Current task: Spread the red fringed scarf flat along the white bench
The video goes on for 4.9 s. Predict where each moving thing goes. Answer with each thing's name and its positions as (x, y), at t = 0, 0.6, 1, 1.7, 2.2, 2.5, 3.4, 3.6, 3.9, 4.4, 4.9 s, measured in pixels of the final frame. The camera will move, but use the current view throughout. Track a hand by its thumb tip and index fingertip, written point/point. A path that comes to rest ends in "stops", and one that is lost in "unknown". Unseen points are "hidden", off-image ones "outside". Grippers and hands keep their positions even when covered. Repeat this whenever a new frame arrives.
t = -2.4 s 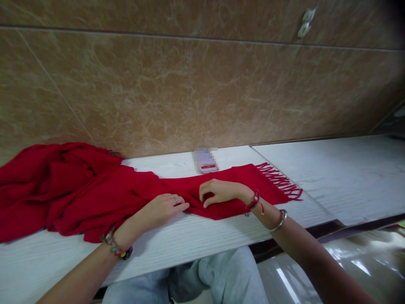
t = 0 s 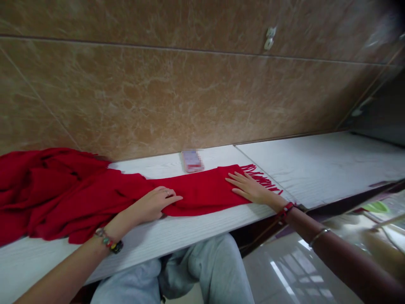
red fringed scarf: (130, 194) (131, 195) (123, 200) (127, 200) (111, 215) (132, 214) (118, 211) (119, 209) (119, 211) (125, 214) (132, 208)
left hand: (164, 207)/(183, 199) (121, 210)/(124, 193) (50, 223)/(64, 198) (87, 227)/(66, 202) outside/(2, 202) (116, 231)/(128, 203) (139, 227)/(143, 225) (153, 228)/(160, 223) (158, 208)/(164, 212) (197, 218)/(201, 207) (210, 193)/(210, 193)
right hand: (234, 191)/(226, 180) (222, 185)/(215, 175) (178, 211)/(168, 197) (178, 203)/(170, 193) (181, 200)/(171, 196) (179, 202)/(170, 198) (189, 205)/(183, 203) (207, 211)/(199, 204) (228, 202)/(219, 198) (233, 193)/(226, 191) (232, 191)/(228, 186)

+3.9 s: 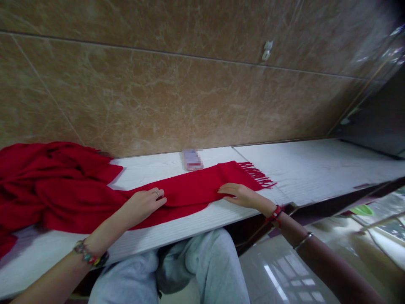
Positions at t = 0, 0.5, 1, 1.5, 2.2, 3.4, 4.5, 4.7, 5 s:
red fringed scarf: (123, 203) (129, 205) (135, 201) (136, 202) stops
left hand: (160, 201)/(165, 206) (196, 212)/(201, 202) (209, 190)/(209, 190) (212, 197)/(214, 197) (211, 195)/(214, 192) (205, 198)/(191, 180) (199, 193)/(186, 178) unknown
right hand: (225, 198)/(217, 195) (230, 190)/(224, 189) (229, 188)/(226, 184) (232, 189)/(228, 191) (234, 196)/(225, 195) (205, 190)/(199, 178) (222, 171)/(219, 165) (219, 170)/(216, 163) (218, 173)/(215, 166)

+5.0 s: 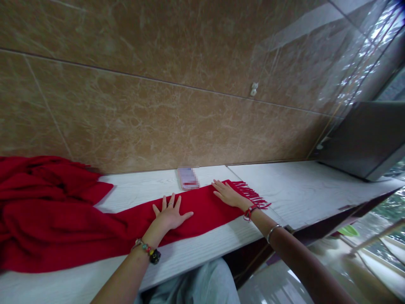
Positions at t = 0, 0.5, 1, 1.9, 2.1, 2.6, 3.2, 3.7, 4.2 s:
red fringed scarf: (124, 230) (126, 228) (127, 222) (127, 222) (126, 221) (126, 221) (125, 219) stops
left hand: (194, 211)/(180, 197) (169, 195)/(172, 195) (168, 191)/(171, 189) (189, 216)/(186, 200) (184, 220)/(182, 203) (185, 221)/(179, 203) unknown
right hand: (215, 193)/(211, 185) (221, 182)/(218, 184) (222, 181)/(220, 183) (219, 189)/(216, 183) (220, 188)/(217, 181) (196, 219)/(187, 208) (207, 212)/(200, 200) (204, 207)/(196, 198) (219, 191)/(215, 182)

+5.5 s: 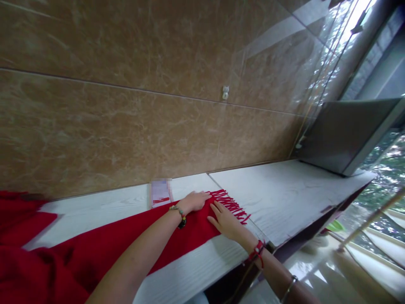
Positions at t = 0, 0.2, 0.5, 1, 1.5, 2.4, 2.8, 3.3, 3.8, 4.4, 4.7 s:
red fringed scarf: (79, 258) (78, 261) (79, 264) (50, 269) (21, 285) (6, 295) (14, 295) (25, 287) (21, 292) (25, 289) (32, 283)
left hand: (205, 201)/(213, 198) (204, 202)/(212, 196) (205, 201)/(211, 196) (135, 235)/(143, 219) (107, 274)/(120, 255) (93, 284)/(98, 287) outside/(108, 299) (94, 289)/(122, 271) (110, 286)/(118, 278) (105, 287)/(110, 288) (108, 296)/(116, 294)
right hand: (210, 216)/(210, 205) (213, 218)/(217, 206) (210, 217)/(213, 205) (192, 215)/(197, 199) (147, 256)/(143, 236) (140, 275)/(132, 260) (140, 288)/(127, 275) (141, 279)/(135, 262) (141, 265)/(140, 266) (144, 274)/(140, 276) (144, 276)/(140, 277)

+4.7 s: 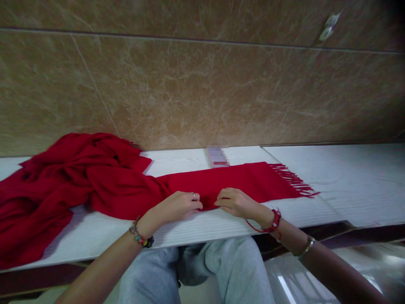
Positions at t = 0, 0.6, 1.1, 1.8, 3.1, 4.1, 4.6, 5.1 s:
red fringed scarf: (157, 189) (157, 189) (156, 186) (152, 193) (147, 188) (148, 198) (151, 198) (143, 198)
left hand: (198, 209)/(201, 210) (196, 194)/(193, 191) (192, 183)/(192, 179) (205, 202)/(193, 178) (168, 210)/(174, 209) (122, 198)/(139, 190) (119, 212)/(147, 201) (185, 198)/(188, 183)
right hand: (218, 206)/(214, 206) (219, 208)/(212, 210) (219, 208)/(213, 211) (212, 198)/(205, 183) (213, 198)/(208, 184) (213, 198)/(208, 185) (213, 198)/(207, 186) (206, 205)/(199, 191)

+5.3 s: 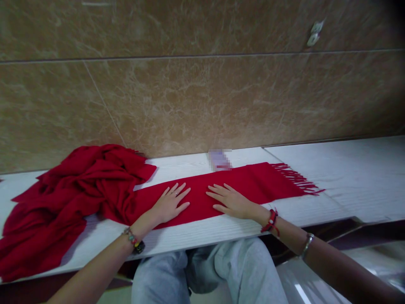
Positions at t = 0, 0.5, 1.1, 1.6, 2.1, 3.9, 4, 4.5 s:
right hand: (214, 207)/(206, 194) (209, 211)/(203, 193) (227, 192)/(222, 179) (240, 178)/(236, 168) (232, 189)/(225, 176) (196, 214)/(187, 202) stops

